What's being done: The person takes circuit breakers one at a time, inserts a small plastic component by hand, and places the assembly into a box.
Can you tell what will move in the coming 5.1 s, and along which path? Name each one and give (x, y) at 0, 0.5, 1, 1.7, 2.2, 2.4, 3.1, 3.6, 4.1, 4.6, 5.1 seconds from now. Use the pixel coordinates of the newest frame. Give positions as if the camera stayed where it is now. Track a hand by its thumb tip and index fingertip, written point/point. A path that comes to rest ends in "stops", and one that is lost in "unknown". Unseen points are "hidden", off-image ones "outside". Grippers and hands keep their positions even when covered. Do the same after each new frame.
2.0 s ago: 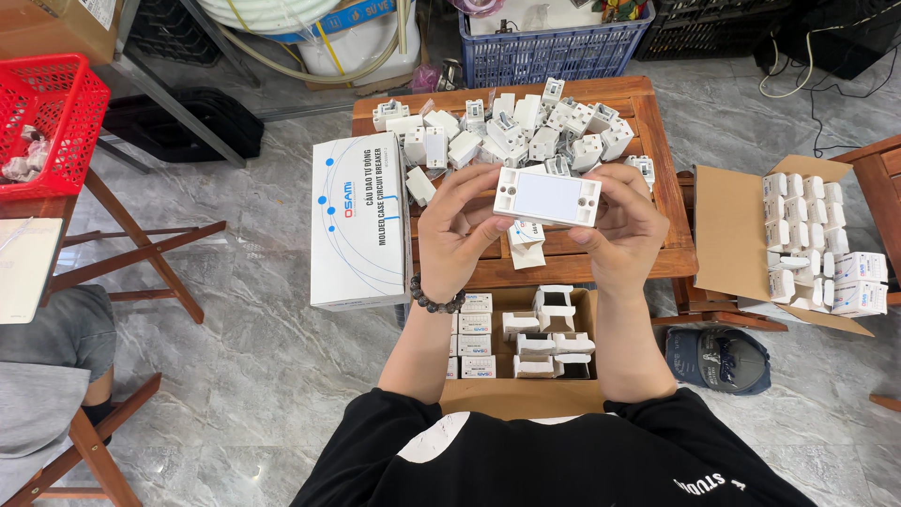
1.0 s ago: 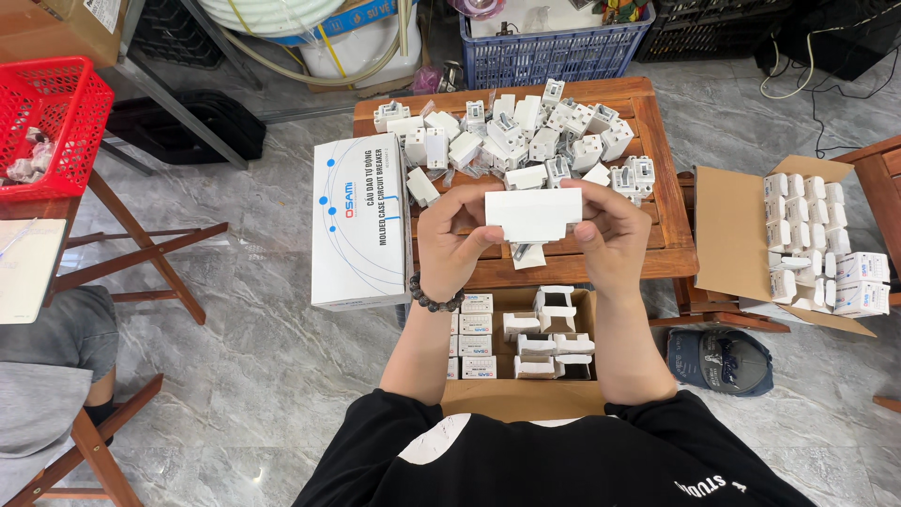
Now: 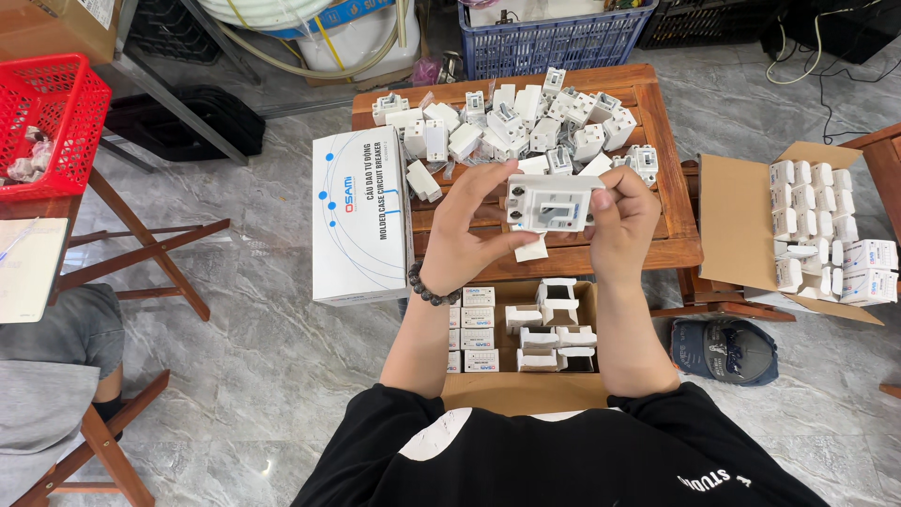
white circuit breaker: (552, 203) (536, 180) (535, 181) (554, 164) (550, 170) (549, 172) (531, 183) (522, 175) (490, 175) (495, 193) (500, 202)
small white product box: (531, 246) (531, 246) (522, 231) (523, 221) (520, 217) (518, 220) (515, 210) stops
left hand: (538, 236)/(512, 160) (517, 205)/(494, 160) (517, 205)/(495, 159) (534, 179)/(528, 159) (533, 181)/(529, 166) (532, 183)/(527, 168) (522, 176)/(518, 164) (516, 168)/(508, 154) (489, 174)/(477, 158) (501, 200)/(495, 168) (492, 209)/(500, 197)
right hand: (599, 189)/(587, 199) (553, 170)/(545, 173) (521, 236)/(528, 216) (515, 209)/(521, 200) (520, 224)/(516, 224) (511, 223)/(519, 214) (516, 205)/(519, 181) (520, 215)/(518, 200) (513, 220)/(513, 197) stops

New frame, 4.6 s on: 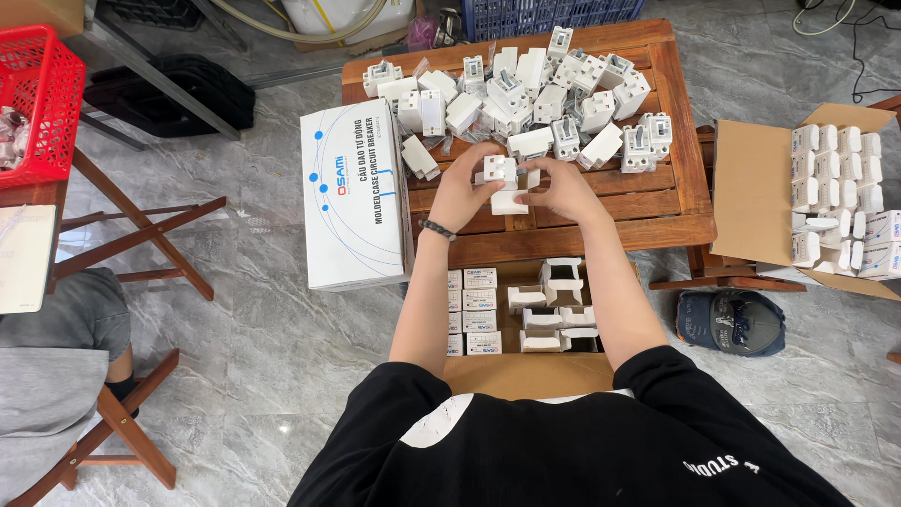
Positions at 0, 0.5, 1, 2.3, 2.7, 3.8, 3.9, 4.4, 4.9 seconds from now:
small clear plastic bag of parts: hidden hidden hidden (669, 137) (615, 130) (539, 194) (539, 191) (554, 183) (543, 193)
left hand: (504, 180)/(497, 145) (494, 188)/(503, 175) (497, 187)/(505, 182) (499, 184)/(506, 177) (508, 167)/(523, 156) (524, 184)/(526, 177) (531, 184)/(528, 175) (552, 194)/(560, 186) (543, 199)/(549, 193)
right hand: (515, 203)/(519, 171) (515, 202)/(515, 171) (597, 146)/(598, 138) (680, 144)/(682, 141) (639, 125)/(644, 123) (558, 211)/(547, 168) (539, 205)/(540, 182) (555, 194)/(560, 163) (553, 193)/(551, 187)

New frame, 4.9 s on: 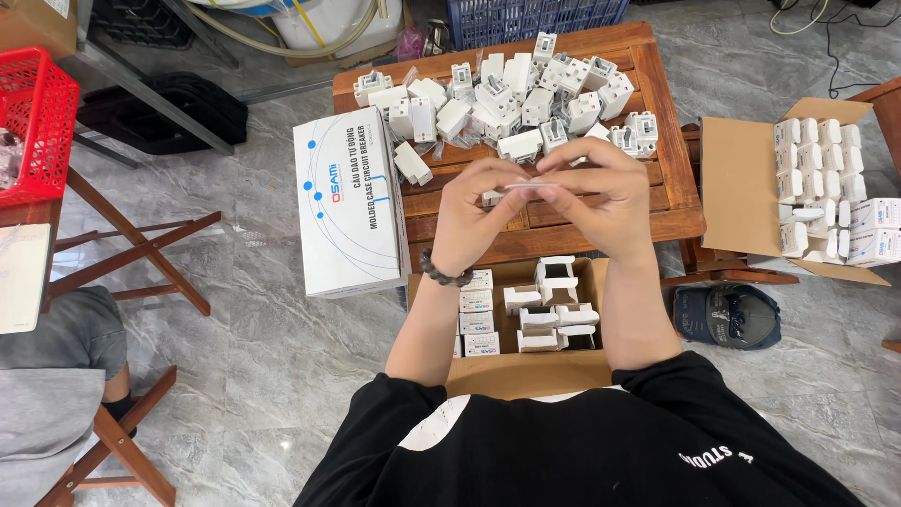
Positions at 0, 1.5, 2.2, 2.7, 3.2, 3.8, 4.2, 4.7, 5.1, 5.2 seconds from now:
small clear plastic bag of parts: (527, 184) (536, 174) (538, 178) (530, 181) (522, 180) (522, 186) (520, 187) (508, 183) (507, 157) (504, 154)
left hand: (527, 190)/(533, 185) (525, 188)/(527, 187) (526, 202)/(535, 185) (517, 193)/(523, 188) (511, 185)/(512, 182) (519, 205)/(524, 188) (512, 193)/(515, 187) (500, 181)/(484, 148) (487, 154)/(491, 144) (486, 150)/(488, 141)
right hand: (536, 183)/(534, 178) (548, 165)/(540, 166) (536, 179)/(537, 166) (537, 171)/(531, 165) (536, 172)/(524, 168) (529, 180)/(524, 172) (530, 178)/(518, 178) (519, 186)/(519, 176) (530, 136)/(509, 136) (521, 145)/(511, 146)

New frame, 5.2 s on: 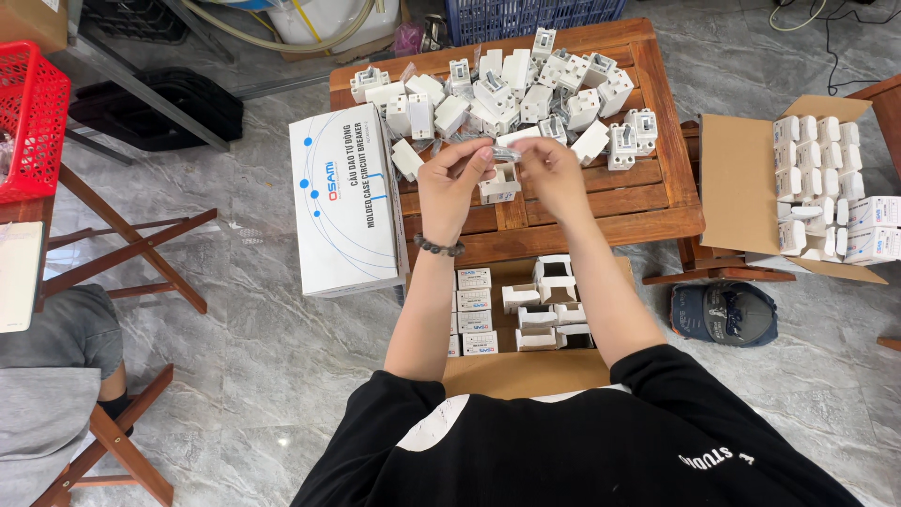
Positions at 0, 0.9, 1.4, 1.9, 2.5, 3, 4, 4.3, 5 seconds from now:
small white product box: (498, 184) (517, 176) (517, 177) (500, 177) (499, 177) (500, 171) (504, 168) (501, 195) (508, 256)
left hand: (487, 150)/(489, 140) (506, 167)/(510, 161) (502, 169)/(488, 154) (461, 168)/(453, 139) (486, 198)/(493, 143) (486, 157)/(488, 152) (509, 186)/(500, 151) (495, 209)/(492, 181) (501, 267)/(503, 230)
right hand: (522, 144)/(512, 145) (515, 197)/(527, 168) (514, 197)/(525, 168) (537, 171)/(539, 142) (531, 181)/(510, 157) (516, 156)/(512, 148) (514, 148)/(512, 145) (515, 204)/(524, 181) (533, 306)/(535, 305)

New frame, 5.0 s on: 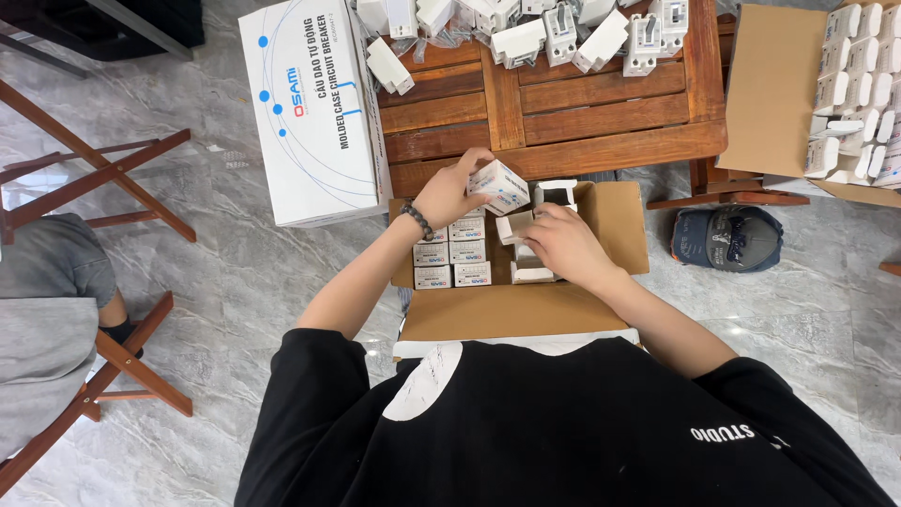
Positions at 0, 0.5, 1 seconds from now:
small white product box: (498, 186) (503, 203) (503, 212)
small white product box: (517, 227) (530, 222) (604, 57)
left hand: (490, 198)/(494, 155) (491, 214)/(497, 204) (494, 229)/(492, 207)
right hand: (525, 241)/(526, 239) (569, 234)/(560, 233) (614, 97)/(607, 95)

